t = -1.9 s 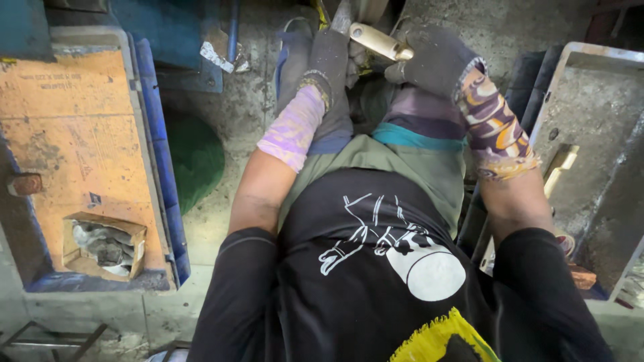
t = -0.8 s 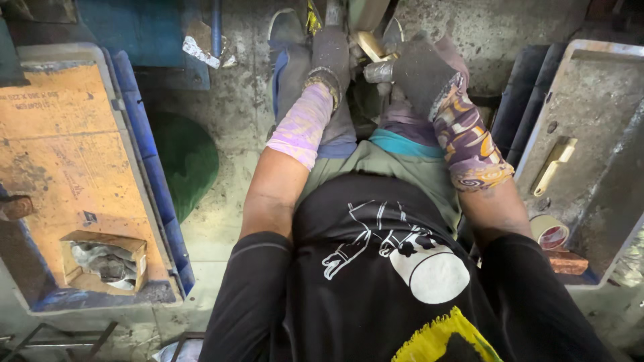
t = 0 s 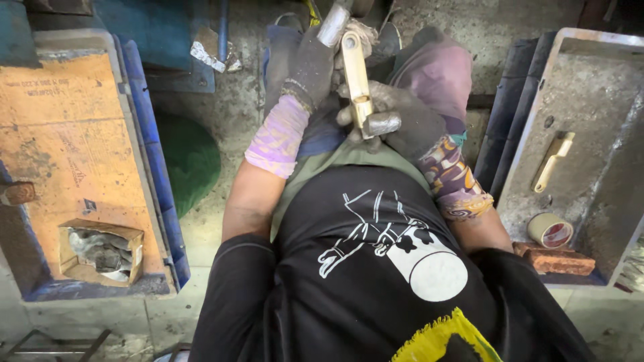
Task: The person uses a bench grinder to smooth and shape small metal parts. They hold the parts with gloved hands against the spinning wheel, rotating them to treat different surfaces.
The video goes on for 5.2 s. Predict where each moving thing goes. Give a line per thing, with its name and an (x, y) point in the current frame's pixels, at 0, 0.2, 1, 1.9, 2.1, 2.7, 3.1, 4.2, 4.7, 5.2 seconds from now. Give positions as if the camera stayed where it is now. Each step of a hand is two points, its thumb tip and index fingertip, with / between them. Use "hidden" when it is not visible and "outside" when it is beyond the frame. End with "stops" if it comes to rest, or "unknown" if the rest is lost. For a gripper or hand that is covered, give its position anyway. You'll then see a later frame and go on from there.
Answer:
brass lever handle: (356, 80) (356, 73) (358, 49) (359, 55) (361, 55) (363, 53) (358, 53) (351, 58) (357, 43) (373, 74)
left hand: (339, 18)/(356, 36) (338, 14)/(352, 28) (347, 27)/(351, 24) (340, 22)/(339, 19) (345, 31)/(339, 31) (346, 20)/(353, 24) (339, 18)/(346, 18) (329, 36)/(328, 40) (335, 2)/(358, 16) (345, 7)/(363, 25)
right hand: (368, 115)/(348, 94) (361, 106)/(342, 87) (371, 60)/(355, 50) (378, 56)/(354, 58) (381, 57)/(356, 55) (382, 48)/(360, 45) (380, 42)/(359, 42) (376, 47)/(357, 41) (383, 38)/(360, 35) (387, 121)/(351, 94)

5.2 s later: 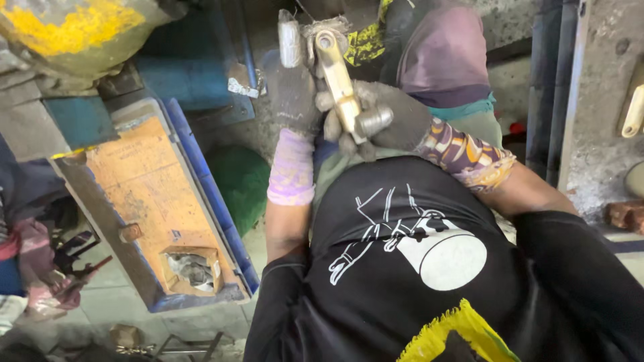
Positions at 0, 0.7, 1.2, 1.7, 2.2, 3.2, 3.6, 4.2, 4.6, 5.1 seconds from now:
brass lever handle: (338, 80) (357, 108) (419, 94) (393, 108) (317, 76) (324, 56) (335, 40) (350, 41) (338, 46) (344, 47)
small reddish-brown polishing compound block: hidden hidden hidden hidden hidden outside (381, 30) (350, 45) (369, 35) hidden
left hand: (293, 33)/(326, 37) (296, 86)/(286, 54) (322, 109)/(330, 84) (362, 83)/(381, 78) (279, 51)/(310, 57) (289, 67)/(295, 49) (296, 53)/(319, 56) (310, 45)/(321, 41) (308, 42)/(324, 44) (294, 38)/(320, 37)
right hand: (355, 122)/(322, 105) (375, 174)/(330, 125) (365, 135)/(360, 86) (368, 126)/(375, 82) (562, 15)/(588, 9) outside (374, 37)/(365, 42) (346, 50)/(334, 58) (380, 35)/(361, 39) (609, 17)/(634, 4)

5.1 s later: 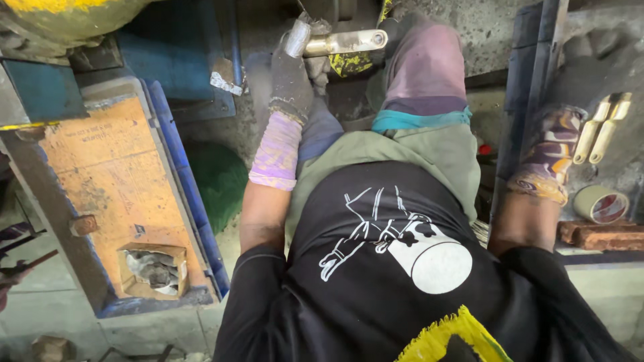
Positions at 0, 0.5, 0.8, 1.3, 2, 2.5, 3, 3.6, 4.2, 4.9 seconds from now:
brass lever handle: (345, 42) (348, 41) (344, 37) (337, 38) (329, 43) (333, 42) (328, 37) (332, 34) (342, 37) (355, 36)
left hand: (296, 26)/(321, 30) (297, 35)/(318, 30) (294, 25)/(318, 29) (285, 26)/(311, 35) (285, 41)/(304, 50) (294, 20)/(314, 31) (288, 21)/(310, 34) (290, 23)/(313, 36) (297, 13)/(322, 20) (302, 35)/(320, 24)
right hand: (582, 45)/(603, 36) (457, 32)/(464, 10) (364, 44)/(371, 27) (355, 53)/(367, 40) (370, 45)/(388, 32) (402, 32)/(420, 40) (392, 58)/(398, 39) (400, 29)/(418, 24) (358, 44)/(376, 29) (367, 37)/(382, 20)

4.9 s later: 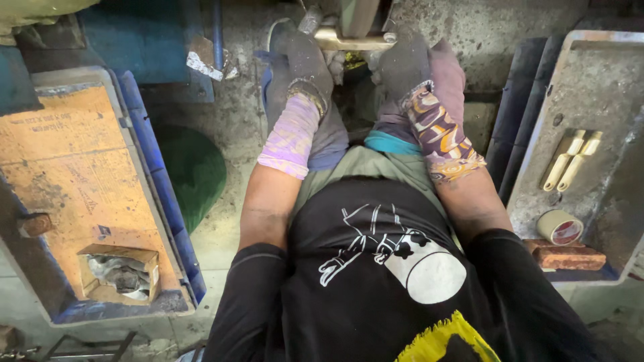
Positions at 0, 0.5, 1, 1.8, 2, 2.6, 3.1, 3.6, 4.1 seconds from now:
brass lever handle: (354, 41) (348, 36) (336, 39) (333, 86) (346, 94) (331, 103) (358, 76) (362, 89) (361, 54)
left hand: (296, 30)/(316, 20) (309, 20)/(327, 39) (293, 5)/(308, 24) (311, 122)/(296, 115) (286, 148)/(287, 127) (330, 134)/(328, 121) (296, 106)/(279, 82) (296, 73)/(304, 59) (311, 43)/(331, 53)
right hand: (370, 47)/(385, 29) (408, 41)/(431, 43) (402, 33)/(420, 38) (349, 109)/(336, 120) (374, 102)/(373, 74) (346, 117)/(345, 101) (394, 92)/(390, 79) (418, 84)/(406, 82) (409, 40)/(393, 39)

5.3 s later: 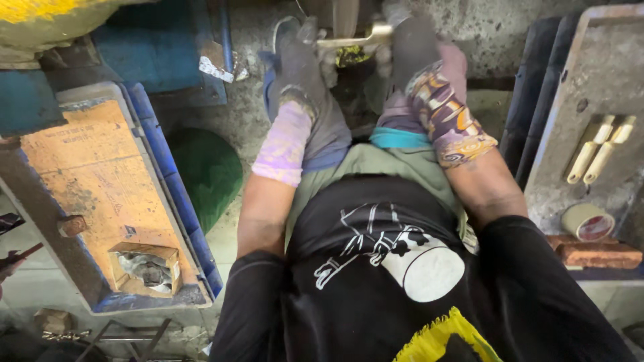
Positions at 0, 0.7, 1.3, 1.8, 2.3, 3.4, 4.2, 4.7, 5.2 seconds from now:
brass lever handle: (352, 39) (341, 36) (336, 43) (331, 37) (342, 44) (337, 35) (342, 49) (340, 38) (364, 45)
left hand: (294, 27)/(320, 34) (291, 29)/(306, 35) (292, 25)/(301, 44) (283, 41)/(300, 29) (303, 39)/(305, 37) (278, 45)/(309, 44) (294, 41)/(311, 52) (293, 34)/(307, 42) (316, 21)/(336, 36)
right hand: (397, 30)/(395, 27) (407, 42)/(411, 31) (385, 46)/(391, 24) (400, 62)/(403, 33) (377, 23)/(379, 26) (393, 49)/(406, 40) (382, 51)/(389, 44) (391, 57)/(395, 50) (401, 19)/(387, 36)

